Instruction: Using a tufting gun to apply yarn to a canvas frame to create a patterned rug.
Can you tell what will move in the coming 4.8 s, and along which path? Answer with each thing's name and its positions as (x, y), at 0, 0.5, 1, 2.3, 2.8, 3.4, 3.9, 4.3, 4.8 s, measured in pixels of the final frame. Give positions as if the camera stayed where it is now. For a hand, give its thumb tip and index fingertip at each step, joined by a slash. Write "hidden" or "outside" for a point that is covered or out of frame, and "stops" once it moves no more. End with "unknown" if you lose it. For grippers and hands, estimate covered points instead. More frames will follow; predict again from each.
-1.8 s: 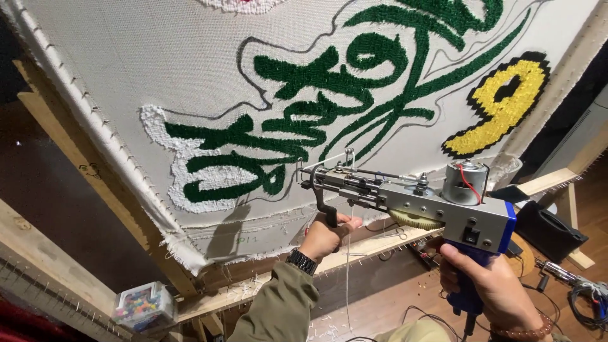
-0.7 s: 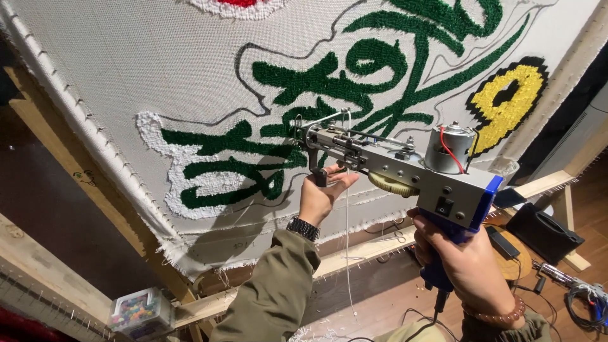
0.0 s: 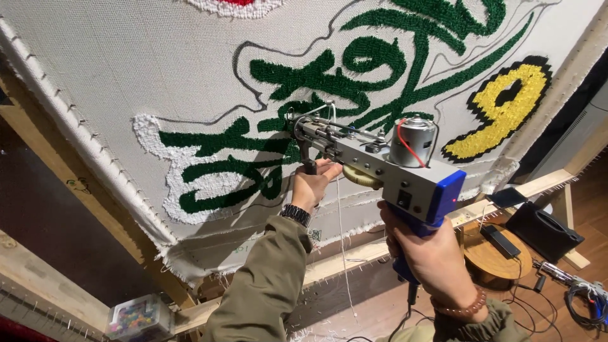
silver and blue tufting gun: (389, 171) (377, 171) (385, 170) (424, 183) (396, 171) (385, 164) (415, 182) (450, 190) (454, 196)
left hand: (340, 166)/(331, 161) (332, 163)/(326, 159) (338, 161)/(337, 161) (359, 186)/(361, 190) (351, 171)/(352, 171) (343, 162)/(344, 159) (360, 174)/(358, 178) (377, 174)/(377, 174) (376, 195)/(378, 195)
right hand: (389, 227)/(383, 212) (366, 215)/(366, 196) (386, 223)/(389, 203) (426, 236)/(419, 229) (401, 227)/(391, 212) (389, 224)/(405, 213) (418, 237)/(418, 225) (448, 241)/(463, 252) (459, 244)/(454, 233)

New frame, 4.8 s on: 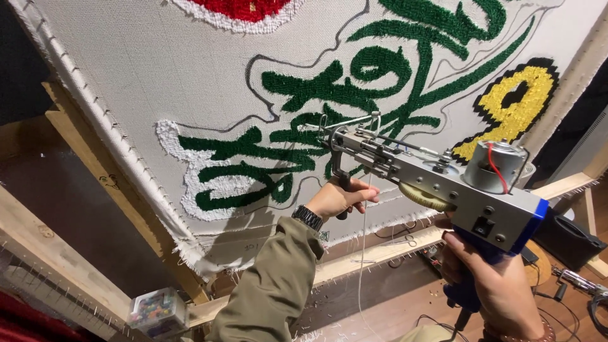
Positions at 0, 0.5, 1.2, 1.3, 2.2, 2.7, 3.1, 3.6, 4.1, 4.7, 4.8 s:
silver and blue tufting gun: (447, 193) (466, 200) (452, 197) (444, 193) (408, 171) (383, 168) (384, 166) (405, 172) (457, 182) (423, 178) (420, 176)
left hand: (374, 193)/(377, 193) (384, 197)/(387, 198) (379, 203)/(377, 209) (374, 199)/(374, 206) (357, 178)/(359, 181) (345, 165)/(347, 167) (344, 163)/(346, 164) (358, 170)/(354, 166) (384, 178)/(385, 181) (369, 186)/(369, 179) (368, 185)/(368, 179)
right hand: (447, 236)/(445, 226) (466, 246)/(462, 241) (456, 246)/(464, 256) (447, 242)/(449, 234) (405, 216)/(401, 209) (381, 219)/(387, 214) (385, 219)/(404, 206) (400, 218)/(398, 214) (452, 227)/(470, 238) (423, 224)/(423, 222) (420, 221)/(423, 223)

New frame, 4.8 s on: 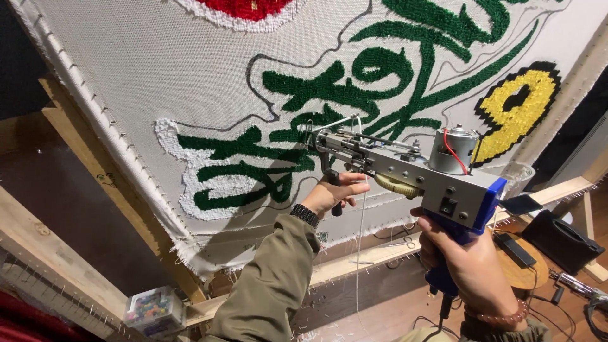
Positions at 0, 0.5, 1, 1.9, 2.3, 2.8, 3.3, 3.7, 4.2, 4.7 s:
silver and blue tufting gun: (421, 178) (397, 169) (402, 181) (404, 179) (386, 169) (398, 173) (439, 190) (431, 187) (419, 179) (395, 172)
left hand: (368, 186)/(368, 179) (358, 175)/(358, 171) (359, 178)/(359, 178) (360, 181)/(360, 178) (351, 168)/(348, 169) (356, 169)/(358, 165) (379, 185)/(378, 188) (373, 184)/(375, 187) (366, 183)/(368, 185) (357, 175)/(357, 175)
right hand: (421, 223)/(423, 225) (395, 216)/(392, 210) (394, 231)/(390, 215) (394, 223)/(393, 215) (382, 216)/(376, 210) (388, 217)/(392, 218) (436, 233)/(449, 241) (426, 234)/(429, 234) (415, 222)/(417, 222) (392, 218)/(387, 212)

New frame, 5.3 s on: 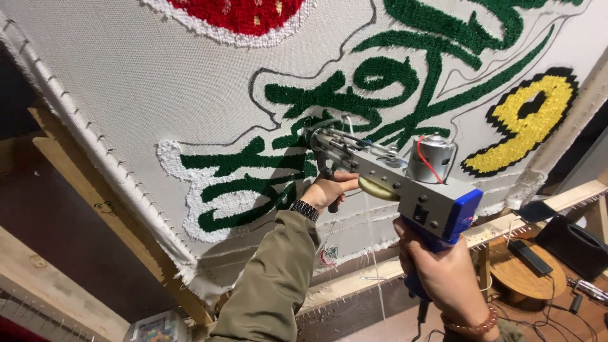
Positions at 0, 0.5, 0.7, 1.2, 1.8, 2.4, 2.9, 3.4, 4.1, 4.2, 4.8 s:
silver and blue tufting gun: (405, 183) (433, 197) (447, 205) (453, 209) (432, 196) (402, 184) (411, 188) (456, 208) (445, 206) (442, 204) (411, 190)
left hand: (362, 180)/(361, 179) (378, 194)/(380, 190) (384, 199)/(385, 203) (390, 206)/(392, 207) (380, 203)/(380, 205) (364, 185)/(365, 183) (368, 186)/(368, 183) (391, 202)/(392, 202) (387, 212)/(386, 212) (385, 212)/(384, 212) (371, 193)/(370, 191)
right hand: (405, 241)/(403, 236) (431, 251)/(435, 247) (449, 263)/(448, 255) (457, 261)/(451, 247) (436, 250)/(428, 240) (409, 241)/(400, 222) (408, 241)/(403, 227) (458, 263)/(463, 267) (452, 261)/(448, 258) (448, 259)/(447, 256) (418, 248)/(419, 234)

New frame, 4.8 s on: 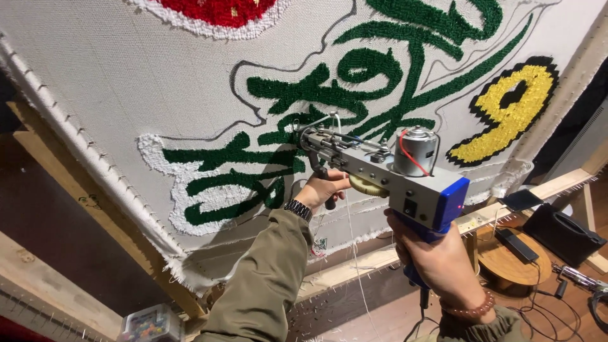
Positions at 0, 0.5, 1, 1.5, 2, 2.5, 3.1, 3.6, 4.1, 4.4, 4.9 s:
silver and blue tufting gun: (392, 178) (387, 173) (414, 186) (446, 198) (422, 189) (400, 178) (386, 169) (412, 182) (442, 196) (425, 191) (410, 182)
left hand: (355, 182)/(354, 181) (349, 173)/(349, 172) (363, 185)/(366, 184) (380, 197)/(384, 190) (368, 195)/(370, 197) (362, 187)/(365, 180) (352, 172)/(354, 169) (362, 179)/(364, 179) (378, 193)/(380, 188) (371, 195)/(373, 193) (365, 189)/(365, 188)
right hand: (397, 233)/(399, 220) (391, 228)/(389, 209) (412, 239)/(413, 232) (444, 253)/(447, 251) (425, 241)/(423, 240) (406, 234)/(401, 218) (383, 217)/(380, 215) (410, 233)/(410, 233) (440, 248)/(446, 249) (427, 244)/(431, 248) (410, 229)/(403, 225)

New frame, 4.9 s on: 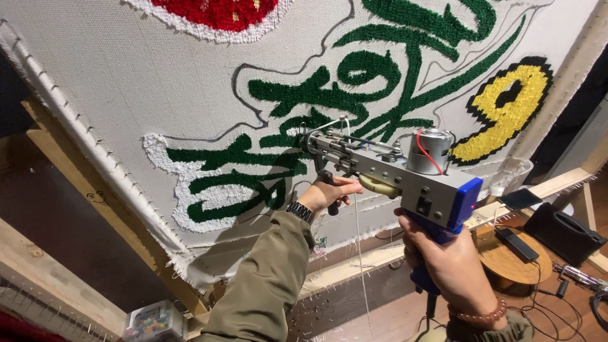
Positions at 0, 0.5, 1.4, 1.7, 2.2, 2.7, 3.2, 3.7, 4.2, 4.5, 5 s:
silver and blue tufting gun: (404, 179) (382, 168) (431, 192) (443, 195) (420, 186) (402, 175) (386, 166) (410, 178) (444, 190) (461, 190) (455, 198)
left hand: (361, 186)/(362, 185) (349, 172)/(349, 170) (366, 179)/(374, 183) (377, 187)/(381, 188) (363, 188)/(369, 190) (361, 182)/(363, 180) (350, 170)/(351, 170) (361, 179)/(364, 175) (365, 195)/(374, 179) (385, 194)/(384, 196) (370, 213)/(373, 185)
right hand: (402, 223)/(397, 219) (380, 214)/(377, 206) (427, 239)/(437, 247) (440, 240)/(446, 251) (420, 231)/(425, 240) (403, 222)/(402, 223) (384, 214)/(383, 201) (408, 225)/(407, 219) (444, 238)/(446, 242) (460, 237)/(470, 245) (456, 243)/(465, 252)

